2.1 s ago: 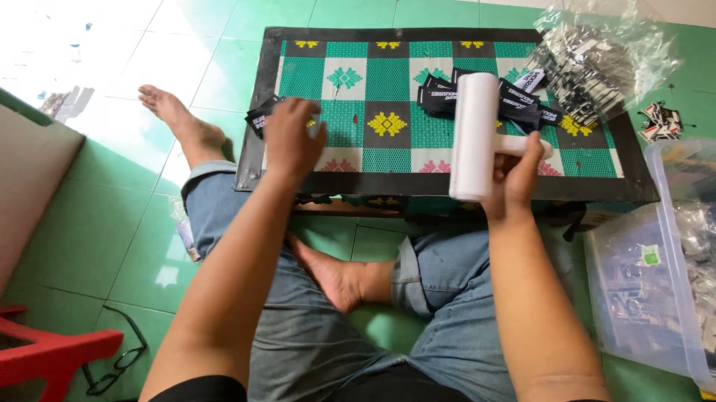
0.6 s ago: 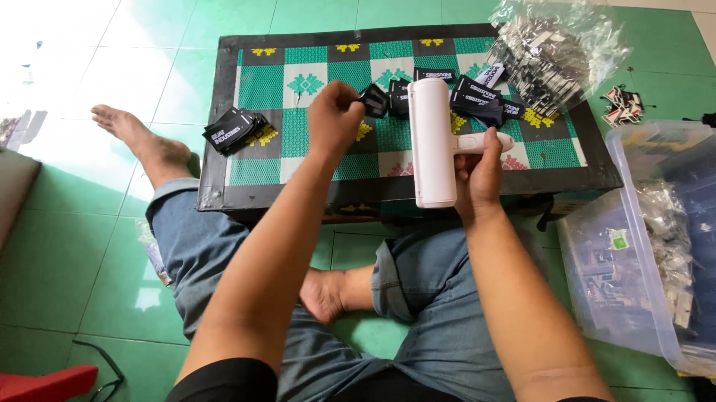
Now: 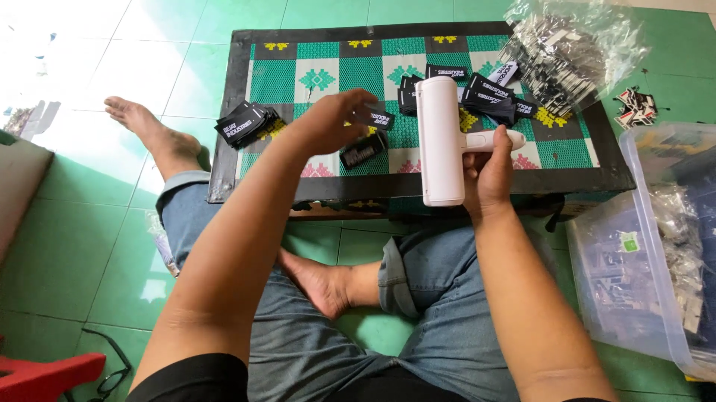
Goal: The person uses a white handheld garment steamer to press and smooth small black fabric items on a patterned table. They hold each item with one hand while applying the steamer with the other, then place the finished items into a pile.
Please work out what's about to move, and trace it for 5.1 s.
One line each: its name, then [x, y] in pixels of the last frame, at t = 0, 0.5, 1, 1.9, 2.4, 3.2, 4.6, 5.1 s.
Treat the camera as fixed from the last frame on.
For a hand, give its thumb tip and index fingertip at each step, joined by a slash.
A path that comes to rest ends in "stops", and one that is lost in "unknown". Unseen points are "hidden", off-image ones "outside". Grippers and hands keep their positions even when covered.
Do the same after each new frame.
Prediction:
white handheld roller-shaped steamer: [445, 142] [441, 142] [436, 142] [381, 172] [381, 175] [384, 174] [388, 171] [377, 175]
black fabric label with white reverse: [364, 150] [366, 157] [364, 157] [343, 158] [342, 157] [345, 159] [345, 159] [338, 159]
black fabric label with white lettering: [375, 117] [366, 104] stops
left hand: [361, 129]/[377, 103] [359, 157]/[358, 142] [358, 122]/[363, 114] [341, 174]/[342, 163] stops
right hand: [505, 124]/[473, 151] [499, 124]/[467, 158] [492, 125]/[463, 153] [406, 138]/[399, 169] [406, 137]/[398, 169] [406, 139]/[400, 171] [414, 136]/[408, 162] [400, 138]/[396, 165]

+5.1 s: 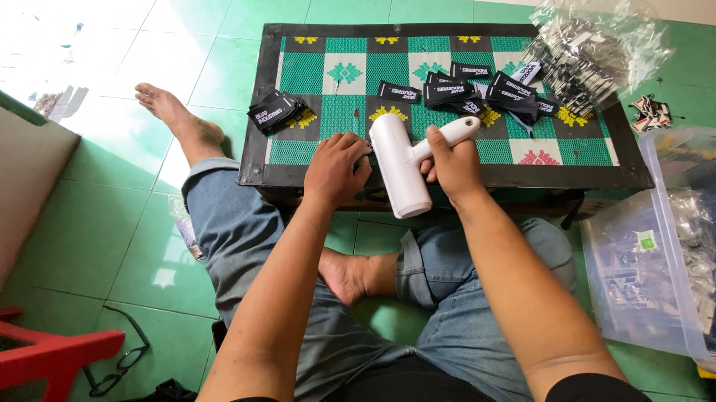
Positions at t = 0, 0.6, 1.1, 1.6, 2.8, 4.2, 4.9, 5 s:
white handheld roller-shaped steamer: [405, 162] [445, 149] [444, 149] [444, 150] [407, 159] [407, 164] [409, 165] [418, 165]
black fabric label with white reverse: [367, 146] [363, 131] [364, 136] [372, 141] [368, 143] [369, 146] stops
left hand: [365, 161]/[367, 156] [371, 162]/[369, 138] [375, 160]/[367, 142] [376, 162]/[364, 133] [367, 159]/[362, 152] stops
right hand: [430, 127]/[424, 154] [488, 118]/[472, 141] [487, 119]/[474, 139] [487, 119]/[472, 140] [431, 124]/[425, 149] [434, 132]/[425, 161] [436, 133]/[427, 162] [445, 132]/[436, 161]

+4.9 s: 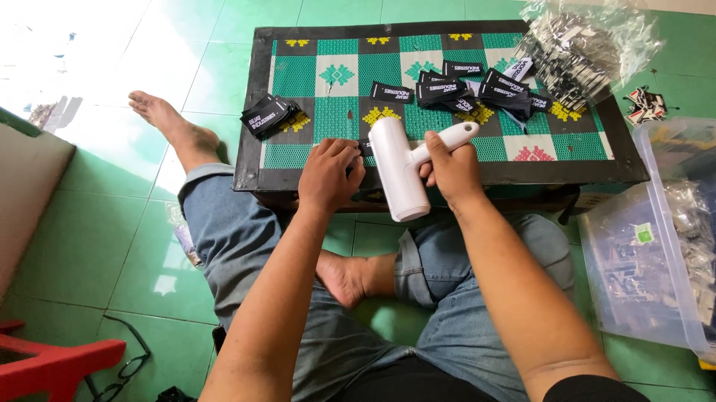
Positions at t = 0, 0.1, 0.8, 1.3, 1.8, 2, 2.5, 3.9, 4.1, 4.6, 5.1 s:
white handheld roller-shaped steamer: [404, 165] [413, 164] [416, 164] [411, 164] [402, 167] [423, 155] [436, 140] [419, 161] [401, 167] [409, 164] [422, 160]
left hand: [360, 161]/[360, 153] [360, 161]/[360, 153] [360, 161]/[359, 154] [360, 162]/[360, 154] [360, 162]/[358, 154] [362, 166]/[359, 158] [360, 182]/[358, 179] [367, 172]/[366, 159] stops
right hand: [429, 132]/[421, 161] [439, 131]/[431, 160] [443, 130]/[434, 160] [437, 132]/[430, 160] [426, 133]/[421, 160] [454, 121]/[444, 148] [483, 116]/[469, 136] [450, 126]/[438, 154] [430, 132]/[422, 160] [439, 131]/[429, 158] [456, 127]/[445, 153]

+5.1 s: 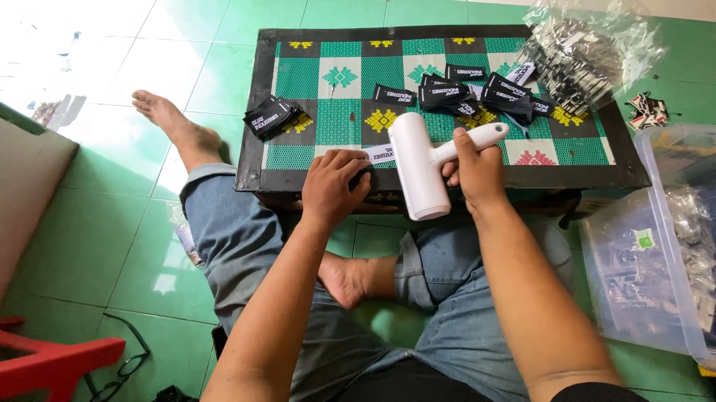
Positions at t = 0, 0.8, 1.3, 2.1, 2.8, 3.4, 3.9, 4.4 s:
white handheld roller-shaped steamer: [424, 163] [407, 167] [429, 165] [436, 153] [434, 158] [435, 156] [421, 158] [427, 168]
black fabric label with white reverse: [378, 154] [370, 157] [381, 154] [371, 144] [350, 141] [382, 148] stops
left hand: [369, 176]/[368, 164] [369, 177]/[368, 166] [368, 176]/[367, 165] [367, 177]/[368, 155] [361, 166]/[350, 150] [382, 183]/[374, 160] [385, 186]/[373, 156] [384, 195]/[374, 157]
right hand: [459, 130]/[448, 157] [439, 134]/[430, 159] [463, 131]/[453, 155] [478, 123]/[465, 143] [473, 127]/[463, 146] [477, 127]/[465, 146] [460, 128]/[448, 150] [456, 133]/[445, 163]

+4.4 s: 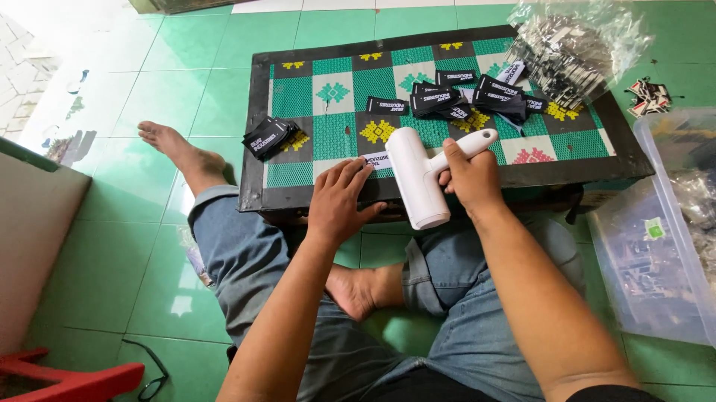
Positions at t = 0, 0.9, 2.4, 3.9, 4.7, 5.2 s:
white handheld roller-shaped steamer: [423, 175] [434, 176] [442, 165] [443, 152] [448, 150] [448, 147]
black fabric label with white reverse: [378, 161] [381, 160] [384, 160] [269, 138] [279, 142] [279, 142]
black fabric label with white lettering: [387, 106] [387, 106] [387, 106] [387, 106] [389, 106] [372, 135]
left hand: [383, 205]/[371, 168] [375, 206]/[369, 170] [374, 206]/[369, 170] [266, 134]/[263, 127] [373, 110]/[376, 94] [379, 146]/[366, 147]
right hand: [448, 139]/[440, 168] [462, 140]/[451, 170] [472, 127]/[462, 154] [491, 124]/[475, 137] [498, 123]/[477, 139] [501, 120]/[479, 138]

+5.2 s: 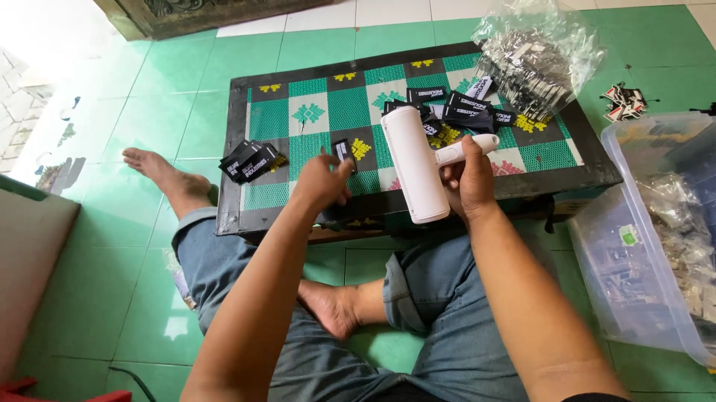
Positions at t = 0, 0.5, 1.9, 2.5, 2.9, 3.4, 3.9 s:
white handheld roller-shaped steamer: [420, 163] [418, 164] [410, 171] [409, 170] [408, 168] [405, 169] [382, 168]
black fabric label with white lettering: [343, 155] [353, 165] [354, 170] [350, 168] [345, 163] [340, 155] [336, 156]
left hand: [353, 165]/[343, 165] [344, 177]/[352, 168] [348, 189]/[340, 170] stops
right hand: [467, 136]/[449, 153] [463, 137]/[447, 158] [446, 140]/[440, 159] [446, 140]/[441, 157] [446, 138]/[439, 152] [441, 139]/[434, 155] [415, 137]/[408, 159]

